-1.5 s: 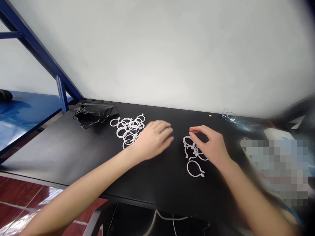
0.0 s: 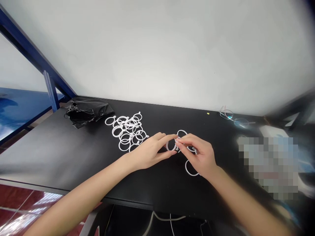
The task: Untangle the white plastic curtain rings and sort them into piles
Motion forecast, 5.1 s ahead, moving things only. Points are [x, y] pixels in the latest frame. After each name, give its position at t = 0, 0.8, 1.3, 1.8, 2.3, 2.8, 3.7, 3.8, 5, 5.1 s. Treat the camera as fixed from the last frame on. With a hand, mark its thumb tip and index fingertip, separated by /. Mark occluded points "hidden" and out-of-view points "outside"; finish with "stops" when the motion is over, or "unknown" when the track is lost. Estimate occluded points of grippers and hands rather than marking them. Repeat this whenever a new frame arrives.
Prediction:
white plastic curtain ring: [182, 135] [182, 136] [177, 143] [167, 147] [167, 148] [155, 137] hidden hidden hidden hidden
white plastic curtain ring: hidden [183, 149] [183, 149] [183, 149] [183, 149] [183, 149] [173, 143] [172, 143] [160, 136] [153, 129]
left hand: [175, 153]/[179, 136] [142, 128]/[142, 115] [180, 156]/[181, 132] [173, 151]/[174, 144] [175, 153]/[171, 153] [162, 140]/[160, 136] [178, 152]/[178, 134] [177, 150]/[177, 135] [165, 141]/[165, 131] [158, 133]/[159, 125]
right hand: [179, 144]/[175, 145] [184, 133]/[185, 135] [172, 139]/[174, 142] [175, 145]/[173, 142] [176, 142]/[174, 145] [178, 146]/[178, 134] [176, 142]/[175, 142] [178, 141]/[175, 141] [181, 141]/[178, 137] [180, 145]/[179, 139]

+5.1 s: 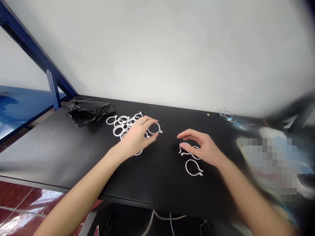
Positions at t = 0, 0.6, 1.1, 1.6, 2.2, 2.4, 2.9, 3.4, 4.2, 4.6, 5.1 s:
white plastic curtain ring: [154, 128] [147, 125] stops
white plastic curtain ring: [186, 148] [180, 144] [176, 146] [175, 146] [174, 144] [158, 134] [155, 133] stops
white plastic curtain ring: [196, 153] [196, 153] [196, 153] [196, 153] [196, 153] [196, 153] [179, 146] [172, 146] [157, 137] [156, 138] hidden
white plastic curtain ring: [192, 168] [192, 168] [192, 168] [192, 168] [192, 168] [192, 168] [192, 168] [192, 168] [192, 168] [178, 155] [169, 143]
left hand: [158, 133]/[160, 125] [168, 144]/[169, 131] [178, 154]/[181, 139] [179, 154]/[181, 142] [176, 150]/[180, 141] [160, 138]/[165, 129] [178, 155]/[177, 136] [177, 152]/[181, 143] [160, 141]/[165, 132] [176, 159]/[178, 148] [173, 148]/[163, 149]
right hand: [181, 145]/[179, 139] [177, 145]/[174, 141] [179, 143]/[177, 143] [180, 143]/[176, 143] [181, 141]/[179, 140] [187, 149]/[184, 142] [179, 143]/[178, 138] [176, 144]/[175, 142] [187, 163]/[185, 154] [178, 150]/[179, 152] [177, 143]/[176, 144]

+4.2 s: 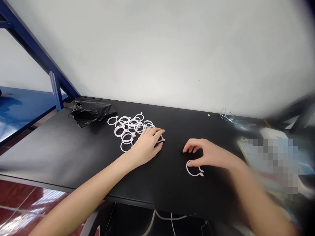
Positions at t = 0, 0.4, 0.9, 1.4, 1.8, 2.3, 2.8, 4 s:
white plastic curtain ring: [193, 168] [179, 155] [170, 143] [167, 147] [167, 147] hidden hidden hidden
pile of white curtain rings: [130, 130] [130, 130] [130, 130] [130, 130] [130, 130] [130, 130] [133, 132] [183, 146]
left hand: [161, 142]/[166, 132] [177, 159]/[179, 148] [174, 148]/[164, 149] [175, 146]/[171, 147] [176, 149]/[171, 146] [142, 126]/[143, 121] [134, 119]/[135, 111] [153, 148]/[164, 142]
right hand: [188, 163]/[186, 155] [179, 150]/[180, 152] [178, 143]/[177, 144] [176, 151]/[173, 147] [176, 150]/[174, 145] [174, 144]/[173, 136] [136, 153]/[145, 118] [182, 144]/[184, 128]

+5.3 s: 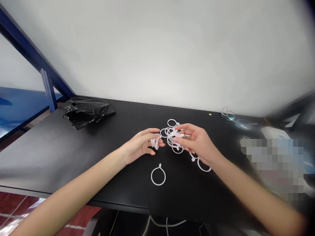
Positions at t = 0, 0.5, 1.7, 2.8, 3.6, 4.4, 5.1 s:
bunch of white curtain rings: [156, 142] [155, 137] [159, 142] [171, 157] [171, 149] [164, 161] [163, 158]
left hand: [160, 135]/[161, 131] [155, 128]/[163, 126] [153, 128]/[170, 146] [170, 167]/[151, 172] [166, 151]/[173, 140] [170, 163]/[176, 159] [164, 160]/[171, 157]
right hand: [173, 139]/[174, 132] [171, 151]/[173, 152] [171, 153]/[169, 150] [173, 171]/[162, 149] [167, 158]/[170, 152] [162, 162]/[160, 171] [163, 160]/[159, 176]

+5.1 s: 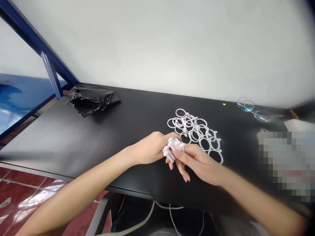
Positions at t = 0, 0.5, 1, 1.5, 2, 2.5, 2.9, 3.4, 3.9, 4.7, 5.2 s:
bunch of white curtain rings: [173, 149] [175, 163] [138, 110] [132, 117] stops
bunch of white curtain rings: hidden hidden hidden hidden hidden [194, 128] [200, 126] [198, 129] [186, 138] [182, 135] [179, 133]
white plastic curtain ring: hidden hidden hidden hidden hidden hidden [165, 139] [157, 159] stops
left hand: [173, 150]/[180, 148] [185, 152]/[190, 159] [132, 110]/[139, 105] [129, 121]/[132, 110] [136, 107]/[140, 97] [173, 126]/[177, 126] [176, 130]/[175, 124] [174, 112]/[175, 112] [184, 124]/[186, 128] [191, 133]/[187, 126] [189, 138]/[187, 128]
right hand: [173, 151]/[168, 167] [180, 173]/[181, 195] [195, 123]/[188, 123] [206, 136]/[205, 132] [202, 135]/[194, 131] [197, 128]/[196, 127] [197, 125]/[197, 114] [204, 128]/[199, 122] [188, 136]/[182, 134] [193, 135]/[184, 134] [191, 138]/[187, 127]

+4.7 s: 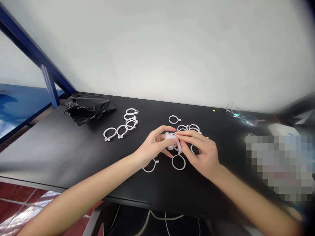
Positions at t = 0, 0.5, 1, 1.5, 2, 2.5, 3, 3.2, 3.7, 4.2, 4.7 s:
bunch of white curtain rings: [173, 141] [170, 139] [174, 149] [176, 145] [169, 141] [172, 148] [174, 153] [174, 156] [172, 155] [178, 167] [165, 146]
left hand: [180, 139]/[177, 132] [178, 144]/[177, 134] [177, 161]/[182, 142] [170, 148]/[181, 141] [168, 138]/[174, 134] [185, 146]/[189, 135] [177, 156]/[183, 141] [177, 162]/[183, 149] [174, 159]/[179, 154] [184, 166]/[191, 162] [159, 145]/[167, 145]
right hand: [182, 141]/[174, 140] [180, 144]/[177, 133] [176, 156]/[179, 147] [174, 153]/[178, 144] [175, 157]/[174, 135] [165, 164]/[168, 156] [169, 165]/[169, 164] [171, 155]/[168, 171] [170, 153]/[162, 172] [176, 177]/[178, 194] [182, 146]/[172, 146]

